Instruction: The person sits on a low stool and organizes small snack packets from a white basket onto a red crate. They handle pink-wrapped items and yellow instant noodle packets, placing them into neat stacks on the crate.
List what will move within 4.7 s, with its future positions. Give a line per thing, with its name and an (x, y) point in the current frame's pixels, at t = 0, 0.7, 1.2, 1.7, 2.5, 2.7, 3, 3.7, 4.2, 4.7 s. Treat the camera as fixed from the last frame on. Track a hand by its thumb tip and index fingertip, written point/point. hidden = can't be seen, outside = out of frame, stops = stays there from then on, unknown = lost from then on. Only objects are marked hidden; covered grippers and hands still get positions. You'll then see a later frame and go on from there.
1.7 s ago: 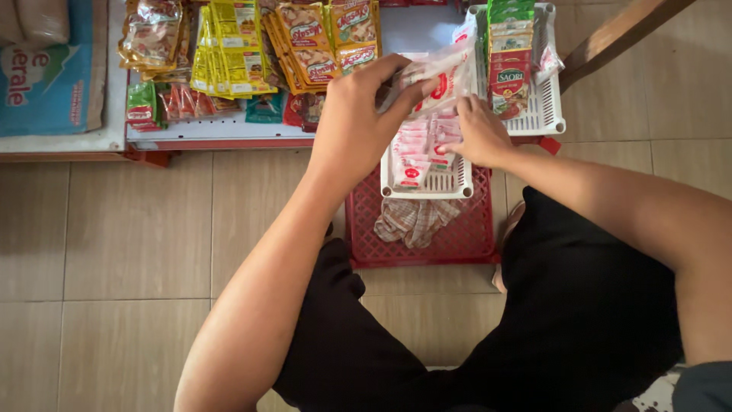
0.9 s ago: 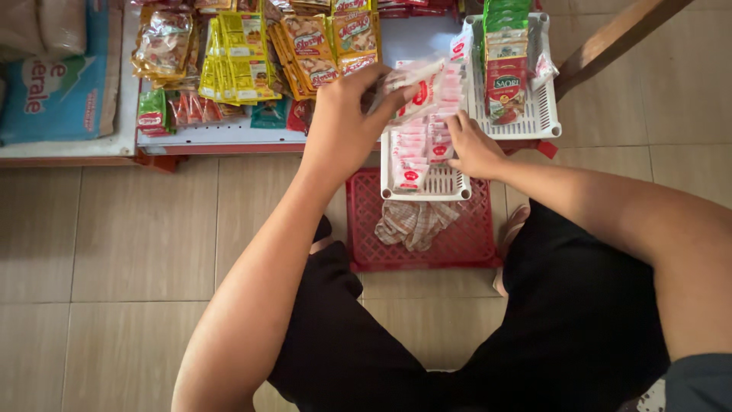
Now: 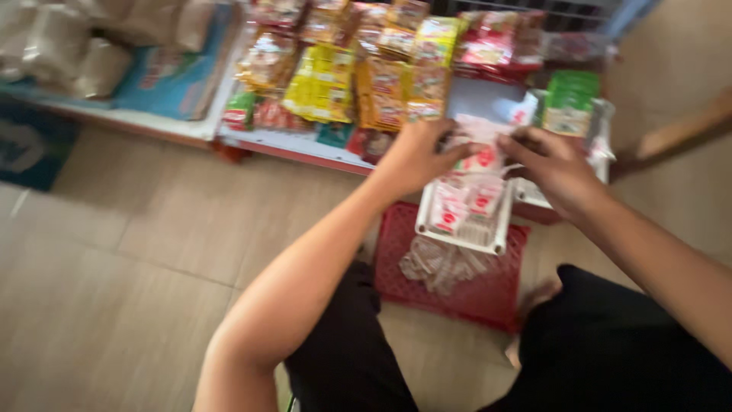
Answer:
white and red seasoning sachet: (483, 152) (488, 149) (519, 127) (500, 209) (493, 203) (493, 203) (493, 203) hidden hidden hidden
white and red seasoning sachet: (474, 157) (461, 152) (441, 140) (455, 159) (472, 157) (481, 156) (510, 123) (491, 220) stops
left hand: (476, 149)/(454, 140) (473, 146)/(453, 139) (456, 136)/(443, 127) (464, 144)/(442, 139) (477, 140)/(467, 127) (482, 132)/(478, 129) (481, 123)/(482, 118) (499, 140)/(497, 133) (512, 129)/(504, 136) (504, 140)/(494, 146)
right hand: (505, 142)/(497, 146) (507, 128)/(493, 132) (518, 138)/(529, 110) (500, 216)/(497, 195) (501, 169)/(512, 152) (515, 144)/(506, 138) (523, 128)/(522, 122) (493, 215)/(489, 207) (528, 169)/(538, 150) (591, 157)/(596, 153)

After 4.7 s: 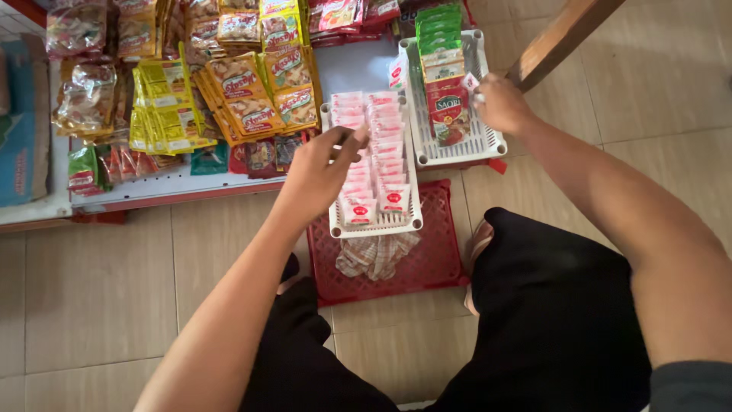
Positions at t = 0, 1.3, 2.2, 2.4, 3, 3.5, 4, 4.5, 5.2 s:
white and red seasoning sachet: (472, 87) (325, 102) (320, 166) (343, 196) (305, 271) (317, 225) (313, 213) (327, 204) (350, 190)
white and red seasoning sachet: (397, 72) (392, 80) (383, 151) (361, 214) (343, 224) (351, 206) (343, 195) (352, 194) (367, 182)
left hand: (361, 137)/(360, 142) (330, 113)/(328, 93) (306, 124)/(311, 133) (331, 144)/(343, 149) (337, 175)/(319, 161) (356, 205)/(317, 160) (357, 213)/(304, 157) (341, 199)/(327, 171) (354, 182)/(342, 162)
right hand: (474, 103)/(477, 98) (404, 115)/(393, 86) (427, 150)/(432, 126) (401, 211)/(394, 192) (364, 252)/(346, 196) (394, 194)/(383, 170) (391, 188)/(385, 178) (392, 189)/(385, 167) (406, 168)/(388, 164)

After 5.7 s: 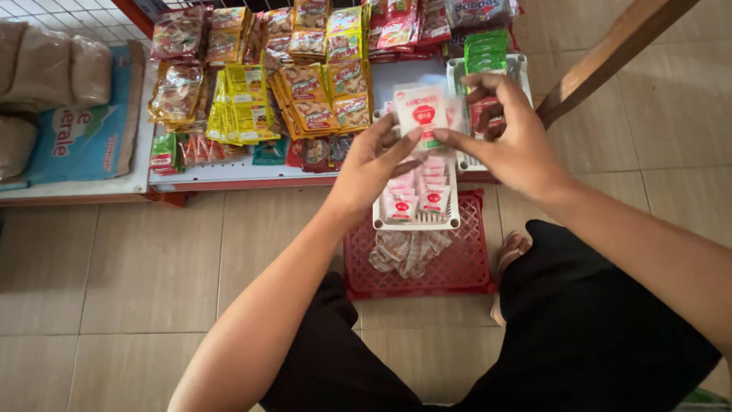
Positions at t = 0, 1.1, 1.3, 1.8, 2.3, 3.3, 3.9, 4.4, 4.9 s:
white basket of pink sachets: (417, 169) (417, 169) (417, 169) (417, 169) (417, 169) (417, 169) (423, 165) (418, 162) (418, 138)
white and red seasoning sachet: (421, 117) (406, 128) (407, 128) (433, 158) (443, 195) (446, 203) (434, 159) stops
white and red seasoning sachet: (448, 117) (444, 208) (443, 206) (443, 206) hidden hidden hidden hidden hidden
left hand: (409, 127)/(419, 121) (398, 125)/(387, 116) (395, 125)/(387, 120) (416, 149)/(415, 144) (425, 164)/(421, 149) (409, 170)/(404, 159) (380, 178)/(368, 165) (378, 207)/(373, 213) (376, 194)/(374, 192)
right hand: (438, 142)/(464, 80) (450, 203)/(446, 195) (449, 192)/(449, 187) (442, 174)/(446, 166) (452, 200)/(457, 193) (450, 217)/(450, 178) (463, 201)/(476, 168) (455, 234)/(460, 204) (451, 205)/(459, 184)

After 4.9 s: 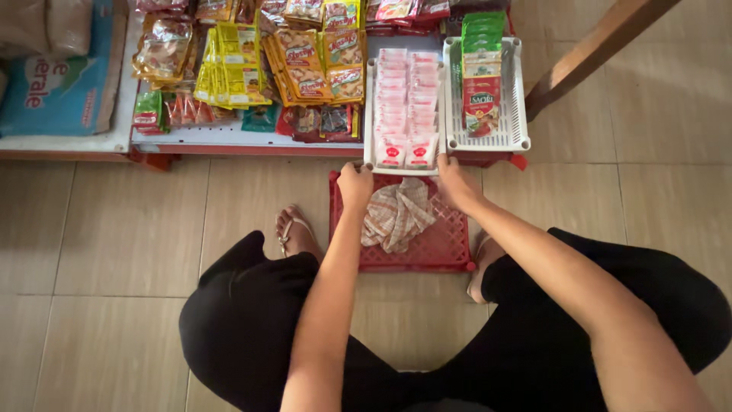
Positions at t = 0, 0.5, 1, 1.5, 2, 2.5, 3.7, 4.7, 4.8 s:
white basket of pink sachets: (406, 112) (400, 90) (411, 92) stops
stack of orange Masako packets: (300, 66) (300, 66) (300, 66) (300, 66) (300, 66) (290, 61) (385, 148) (421, 175) (416, 176)
left hand: (364, 166)/(362, 165) (367, 158)/(367, 145) (378, 162)/(368, 143) (377, 165)/(369, 145) (330, 156)/(325, 141) (307, 147)/(298, 132) (359, 155)/(347, 136) (400, 172)/(393, 155) (396, 172)/(388, 161)
right hand: (433, 178)/(441, 159) (438, 153)/(438, 142) (458, 158)/(478, 129) (469, 152)/(464, 141) (376, 135)/(380, 117) (327, 82)/(333, 66) (427, 177)/(425, 160) (427, 176)/(434, 160) (423, 177)/(427, 156)

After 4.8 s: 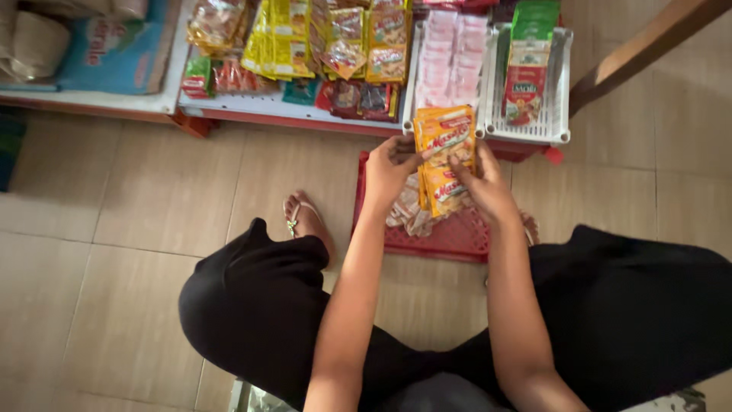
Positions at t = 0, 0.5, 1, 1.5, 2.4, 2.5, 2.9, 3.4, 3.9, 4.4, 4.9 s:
stack of orange Masako packets: (446, 158) (435, 195) (409, 192) stops
single orange Masako packet: (345, 59) (345, 59) (345, 59) (345, 59) (366, 59) (374, 76) (408, 197) stops
small bunch of yellow Masako packets: (311, 37) (311, 37) (311, 37) (311, 37) (311, 37) (311, 37) (311, 37) (311, 37) (301, 24) (327, 35) (269, 11)
left hand: (425, 154)/(417, 142) (387, 154)/(391, 149) (354, 128)/(356, 119) (339, 118)/(342, 111) (343, 117)/(343, 108) (348, 118)/(348, 109) (356, 124)/(359, 115) (320, 131)/(303, 115) (312, 125)/(296, 108) (318, 121)/(303, 105) (222, 44)/(218, 16)
right hand: (452, 161)/(458, 140) (438, 196)/(447, 183) (398, 131)/(405, 116) (374, 70)/(371, 61) (382, 62)/(368, 53) (409, 79)/(405, 71) (437, 200)/(423, 187) (387, 155)/(396, 141) (302, 59)/(314, 44) (363, 64)/(372, 51) (322, 62)/(322, 42)

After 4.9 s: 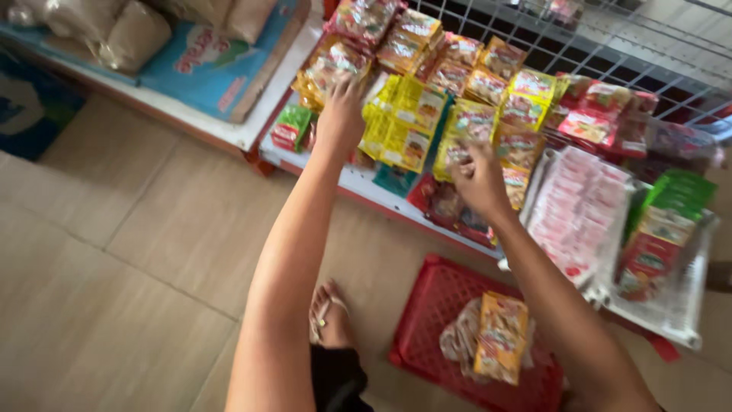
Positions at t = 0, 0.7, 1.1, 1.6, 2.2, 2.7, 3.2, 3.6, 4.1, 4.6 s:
small bunch of yellow Masako packets: (467, 140) (456, 173) stops
thick stack of yellow Masako packets: (403, 121) (406, 126) (427, 125) (458, 120) (473, 129) stops
single yellow Masako packet: hidden hidden (375, 125) (375, 125) (375, 125) (375, 125) (386, 127) (390, 127) (451, 92) (488, 115)
left hand: (351, 107)/(359, 80) (372, 119)/(370, 110) (419, 108)/(423, 129) (409, 102)/(410, 110) (448, 135)/(441, 145) (439, 122)/(425, 131) (378, 144)/(364, 110) (387, 147)/(362, 113) (441, 98)/(426, 85) (473, 137)/(461, 106)
right hand: (452, 165)/(457, 143) (401, 168)/(421, 142) (435, 131)/(439, 145) (470, 135)/(474, 130) (480, 152)/(492, 144) (501, 148)/(511, 124) (434, 166)/(436, 161) (419, 172)/(420, 151) (461, 172)/(498, 153) (520, 217)/(538, 197)

